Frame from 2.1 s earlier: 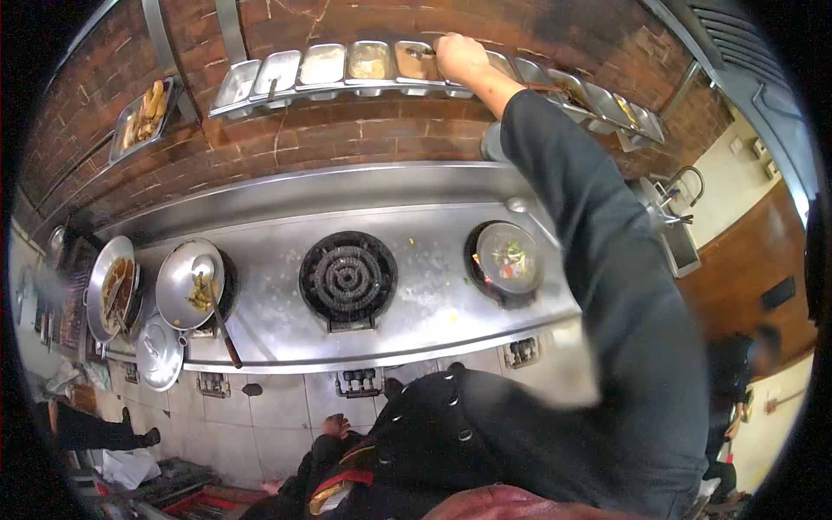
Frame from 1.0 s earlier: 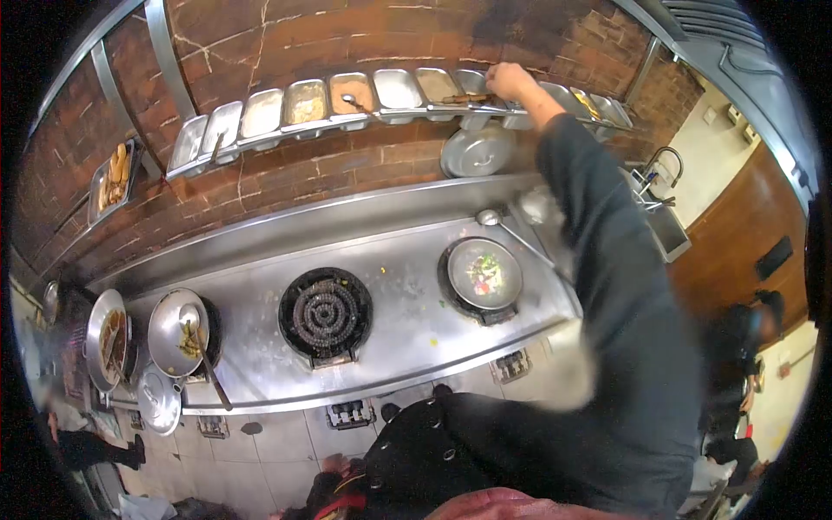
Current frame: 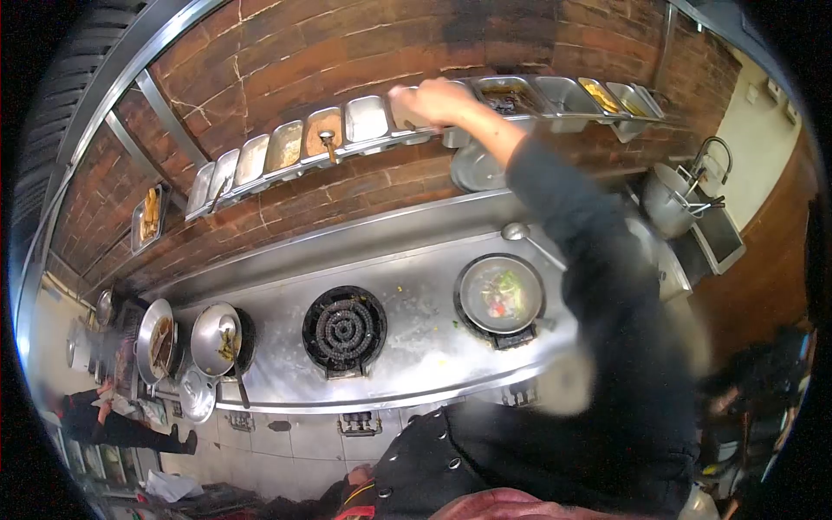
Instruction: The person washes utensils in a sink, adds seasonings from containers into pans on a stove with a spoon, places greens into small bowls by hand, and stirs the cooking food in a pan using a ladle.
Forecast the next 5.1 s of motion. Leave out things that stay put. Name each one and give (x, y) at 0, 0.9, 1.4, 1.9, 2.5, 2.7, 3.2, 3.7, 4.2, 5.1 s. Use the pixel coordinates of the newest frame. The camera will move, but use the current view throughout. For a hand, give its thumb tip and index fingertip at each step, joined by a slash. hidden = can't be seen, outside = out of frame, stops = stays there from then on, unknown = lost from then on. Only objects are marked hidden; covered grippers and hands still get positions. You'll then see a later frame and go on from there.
spoon with brown handle: (439, 112) (460, 108) (471, 100) (520, 114) (509, 294) (516, 244) (499, 164) (476, 85) (528, 233) hidden
left hand: (373, 464)/(372, 464) (372, 452)/(373, 452) (372, 453)/(373, 452) (374, 466)/(376, 466) (369, 456)/(371, 457) (374, 459)/(376, 462) (391, 480)/(393, 479) (404, 487)/(404, 488) (379, 452)/(382, 454) (389, 464)/(389, 463)
right hand: (401, 99)/(427, 119) (465, 95)/(468, 94) (492, 97)/(492, 103) (558, 116)/(549, 117) (523, 304)/(516, 295) (547, 264)/(537, 255) (474, 99)/(477, 95) (502, 77)/(501, 76) (555, 243)/(550, 237) (440, 154)/(450, 125)

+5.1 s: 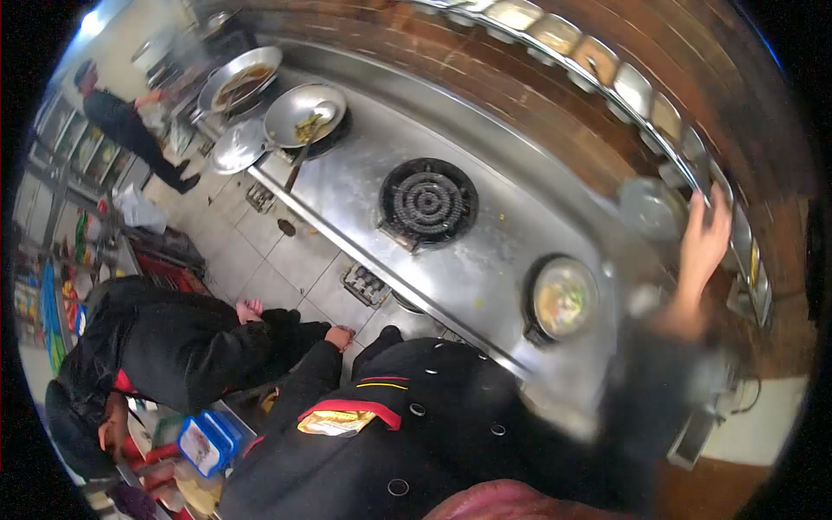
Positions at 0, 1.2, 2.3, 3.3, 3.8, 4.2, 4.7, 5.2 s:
long steel ladle with dark handle: (307, 144) (315, 146) (391, 231) (343, 223) (319, 220) (370, 232) (398, 212) (388, 165)
round dark red pot holder: hidden hidden (273, 490) (273, 490) (273, 490) (273, 490) (247, 388) (223, 176)
shallow steel plate: hidden hidden (303, 517) (303, 517) outside outside hidden hidden
left hand: (351, 339)/(351, 338) (301, 174)/(313, 174) (292, 414)/(274, 392) unknown
right hand: (699, 195)/(715, 186) (460, 365)/(465, 352) (395, 290)/(394, 280) (316, 285)/(323, 289) (342, 288)/(343, 285) (379, 300)/(377, 294) (394, 266)/(394, 254) (361, 213)/(369, 202)

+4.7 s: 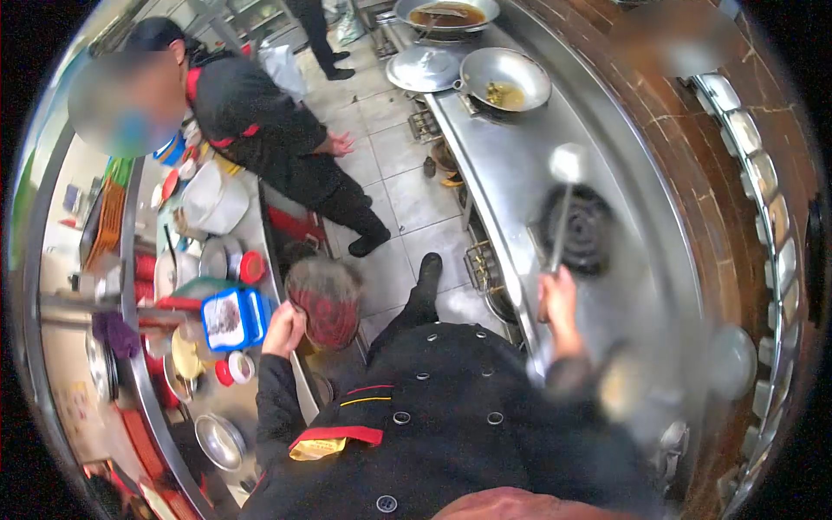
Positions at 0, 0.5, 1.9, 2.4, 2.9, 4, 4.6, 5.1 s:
long steel ladle with dark handle: (560, 227) (575, 164) (559, 271) (468, 482) (429, 509) outside outside outside
steel wok: (504, 81) (504, 81) (554, 178) (542, 429) (479, 494) (493, 511) outside outside
round dark red pot holder: (325, 302) (422, 88) (477, 187) (478, 404) (449, 473) (499, 509) outside outside
left hand: (294, 311)/(294, 312) (393, 79)/(414, 78) (495, 185)/(496, 191) (490, 416)/(487, 419) (451, 485)/(448, 484) (497, 518)/(493, 516) outside outside
right hand: (543, 278)/(547, 267) (549, 214)/(558, 209) (485, 339)/(516, 338) (388, 483)/(410, 492) (376, 500)/(389, 494) outside outside outside

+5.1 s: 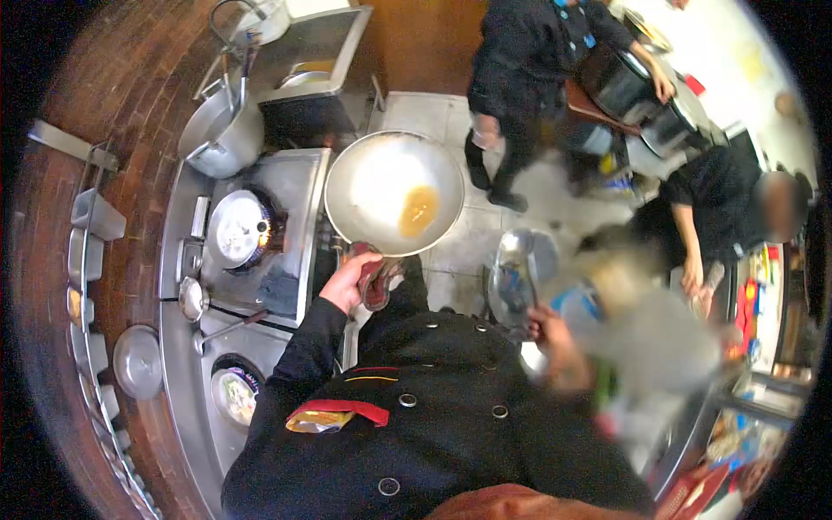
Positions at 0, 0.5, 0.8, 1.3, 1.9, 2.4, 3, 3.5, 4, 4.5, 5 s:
long steel ladle with dark handle: (530, 296) (448, 123) (430, 47) outside (321, 37) hidden hidden hidden hidden hidden hidden
steel wok: (394, 194) (343, 74) (320, 63) (303, 100) (299, 94) (299, 94) hidden hidden hidden hidden hidden
round dark red pot holder: (374, 277) (334, 92) (328, 47) (326, 58) (305, 61) (345, 118) (424, 236) (490, 451) hidden hidden hidden
left hand: (378, 256)/(387, 255) (329, 75)/(338, 74) (317, 41)/(324, 38) (306, 59)/(314, 59) (296, 59)/(301, 64) (338, 111)/(335, 126) (420, 225)/(430, 249) (494, 448)/(511, 463) unknown
right hand: (530, 313)/(533, 301) (477, 165)/(483, 153) (449, 90)/(464, 77) (394, 11)/(395, 5) (338, 32)/(333, 36) (310, 62)/(300, 65) (356, 165)/(352, 181) (354, 238)/(352, 252) (346, 357)/(349, 365) (362, 453)/(374, 464) (366, 498)/(375, 504)

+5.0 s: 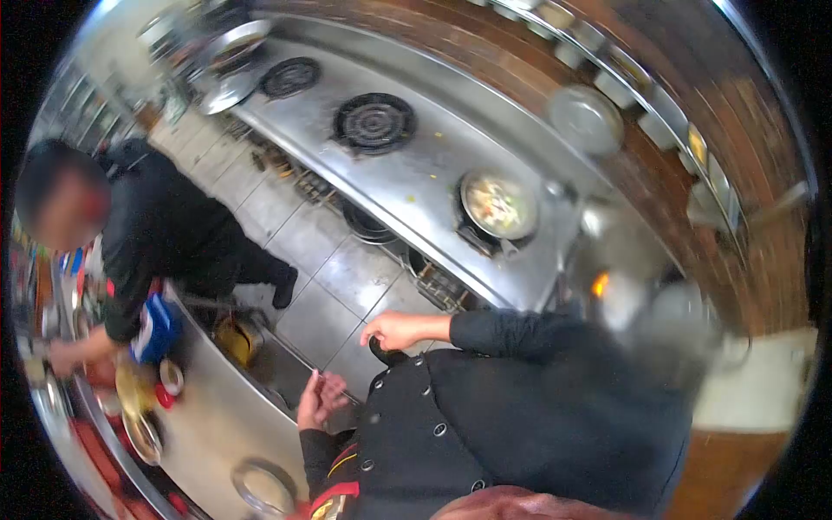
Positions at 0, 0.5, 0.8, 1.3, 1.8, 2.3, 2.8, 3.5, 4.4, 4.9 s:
left hand: (314, 373)/(329, 374) (313, 314)/(311, 316) (319, 331)/(318, 330) (377, 399)/(383, 406) (406, 462)/(393, 461) (333, 507)/(322, 519) (308, 509)/outside (367, 484)/(360, 489) (519, 484)/(519, 484) (572, 489)/(573, 488)
right hand: (387, 345)/(366, 344) (485, 315)/(480, 311) (501, 337)/(497, 326) (471, 354)/(461, 348) (449, 353)/(435, 352) (408, 384)/(389, 385) (343, 376)/(333, 371) (326, 381)/(315, 389) (431, 474)/(429, 476) (462, 487)/(460, 486)

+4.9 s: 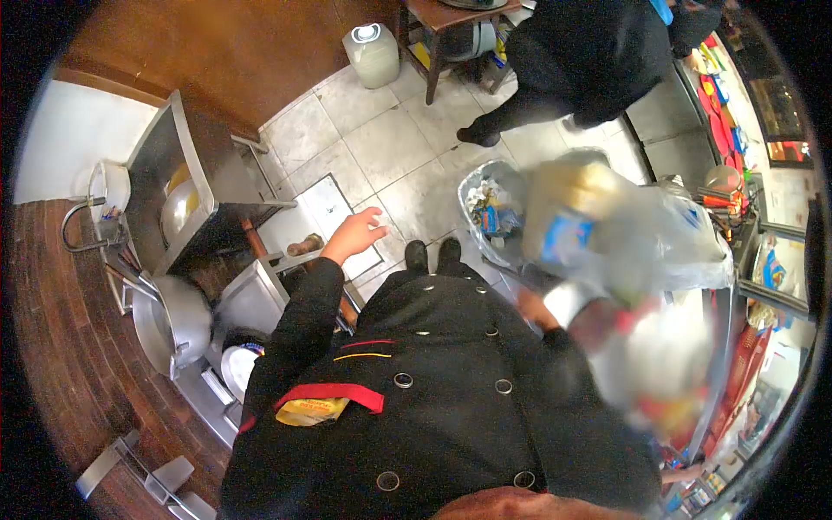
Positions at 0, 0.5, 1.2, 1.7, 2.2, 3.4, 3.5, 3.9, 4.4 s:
left hand: (387, 231)/(379, 213) (331, 215)/(333, 208) (403, 53)/(398, 57) (505, 30)/(501, 32) (553, 28)/(545, 30) (688, 66)/(692, 69) (694, 70)/(697, 71) (696, 49)/(699, 49) (688, 57)/(690, 55)
right hand: (512, 303)/(510, 292) (504, 223)/(498, 210) (514, 72)/(515, 71) (532, 128)/(532, 131) (627, 89)/(625, 90) (678, 147)/(675, 146) (695, 142)/(692, 140) (712, 102)/(710, 104) (722, 51)/(724, 48)

